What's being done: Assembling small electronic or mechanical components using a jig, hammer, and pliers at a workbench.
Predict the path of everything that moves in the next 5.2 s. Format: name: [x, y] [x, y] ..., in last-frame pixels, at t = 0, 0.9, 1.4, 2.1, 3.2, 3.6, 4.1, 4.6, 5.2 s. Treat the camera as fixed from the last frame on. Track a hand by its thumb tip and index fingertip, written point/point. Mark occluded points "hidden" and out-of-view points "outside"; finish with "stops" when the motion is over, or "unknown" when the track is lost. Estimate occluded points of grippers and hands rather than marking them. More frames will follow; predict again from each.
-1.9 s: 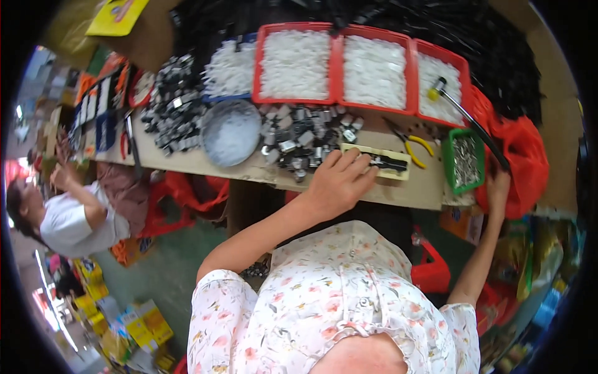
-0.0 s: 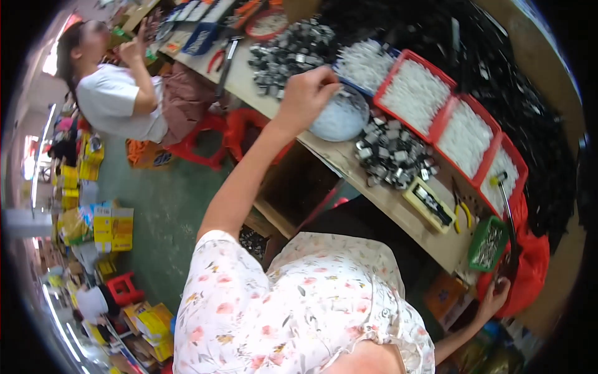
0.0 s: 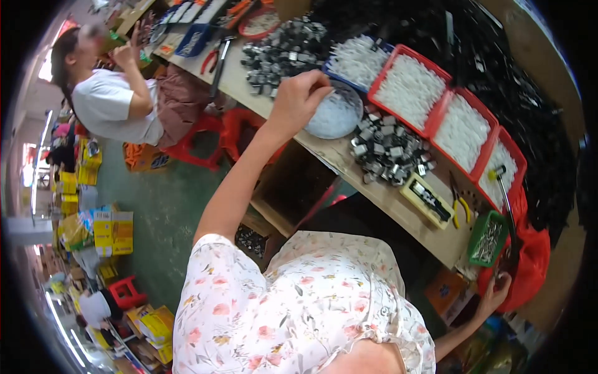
small white plastic piece: hidden [410, 161] [381, 128] [333, 144] [430, 197] [438, 208] [438, 210] [434, 208] hidden
slim silver metal piece: hidden [469, 225] [469, 218] [456, 214] [451, 213] [451, 219] [449, 222] stops
left hand: [328, 89]/[325, 85] [398, 152]/[397, 146] [369, 126]/[366, 120] [321, 148]/[322, 141] [427, 196]/[430, 181] [431, 205]/[435, 200] [431, 207]/[436, 202] [425, 209]/[434, 201] [431, 212]/[440, 208]
right hand: [495, 278]/[503, 274] [467, 231]/[475, 223] [463, 223]/[473, 219] [454, 221]/[463, 215] [446, 222]/[455, 217] [445, 232]/[451, 227] [438, 235]/[450, 221] [445, 236]/[455, 224] [442, 229]/[448, 222]

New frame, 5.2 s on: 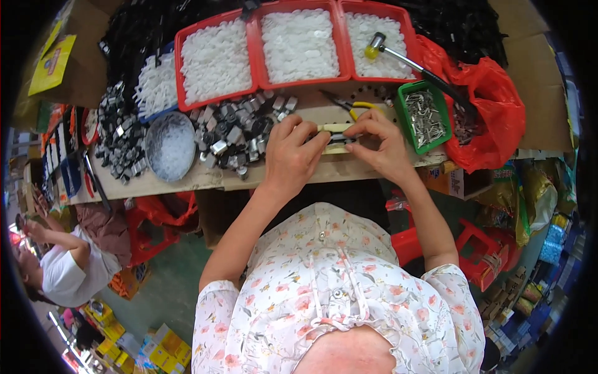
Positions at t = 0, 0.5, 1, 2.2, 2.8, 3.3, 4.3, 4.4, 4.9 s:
small mallet with yellow tip and black handle: [416, 67] [416, 67] [416, 67] [416, 67] [416, 67] [408, 64] [375, 158] [375, 155] [390, 144]
left hand: [322, 144]/[325, 135] [317, 144]/[319, 135] [318, 141]/[320, 132] [276, 149]/[253, 115] [298, 160]/[297, 142] [320, 157]/[320, 136] [324, 154]/[319, 136] [325, 156]/[320, 137] [336, 171]/[330, 146]
right hand: [350, 147]/[350, 135] [402, 80]/[400, 67] [420, 20]/[421, 22] [345, 147]/[343, 128] [334, 146]/[330, 128] [412, 67]/[415, 57] [384, 164]/[389, 159] [379, 166]/[387, 163] [389, 158]/[389, 146]

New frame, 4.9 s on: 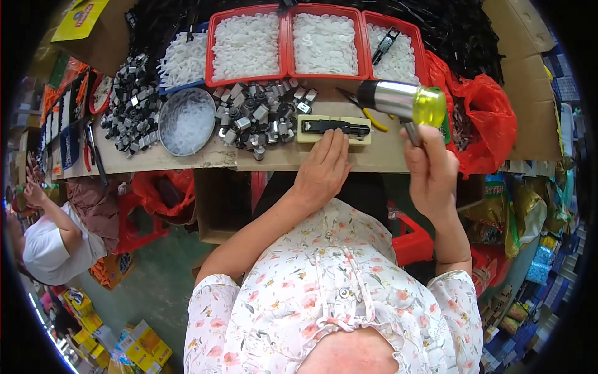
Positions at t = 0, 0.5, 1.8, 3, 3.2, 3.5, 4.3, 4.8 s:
small mallet with yellow tip and black handle: [410, 126] [349, 137] [408, 137] [423, 79] stops
yellow-handled pliers: [366, 111] [366, 111] [366, 111] [366, 109] [391, 119] [382, 130] [376, 163] [370, 116]
black plastic housing with fitted parts: [335, 130] [335, 130] [335, 130] [340, 118] [333, 111] [341, 122] [324, 180] hidden
small white plastic piece: hidden hidden hidden [365, 107] [348, 90] [355, 108] [351, 154] hidden
black plastic cover: [336, 126] [336, 126] [336, 126] [342, 114] [335, 107] [343, 118] [322, 179] hidden
left hand: [346, 164]/[344, 138] [344, 167]/[343, 140] [337, 153]/[336, 131] [341, 127]/[345, 99] [344, 122]/[342, 102] [354, 122]/[349, 107] [341, 150]/[344, 181] [256, 200]/[255, 191]
right hand: [406, 142]/[405, 132] [361, 147]/[364, 138] [407, 144]/[411, 143] [378, 123]/[376, 112] [395, 141]/[385, 127] [395, 155]/[382, 134] [384, 170]/[381, 162] [381, 135]/[378, 119]

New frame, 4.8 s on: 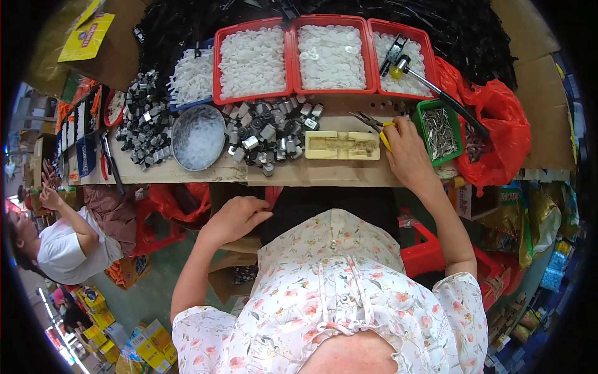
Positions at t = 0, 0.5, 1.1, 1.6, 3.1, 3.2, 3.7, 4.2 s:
long black plastic housing: hidden hidden hidden [366, 96] [337, 142] stops
left hand: [267, 213]/[266, 203] [302, 20]/[293, 14] [280, 26]/[277, 18] [357, 138]/[351, 124] [285, 171]/[286, 159] [289, 165]/[290, 151] [288, 163]/[284, 145] [303, 154]/[300, 140]
right hand: [391, 148]/[389, 131] [386, 152]/[385, 127] [391, 155]/[387, 129] [370, 120]/[365, 109] [300, 158]/[298, 136] [300, 157]/[295, 135] [311, 155]/[303, 129] [321, 157]/[310, 136]

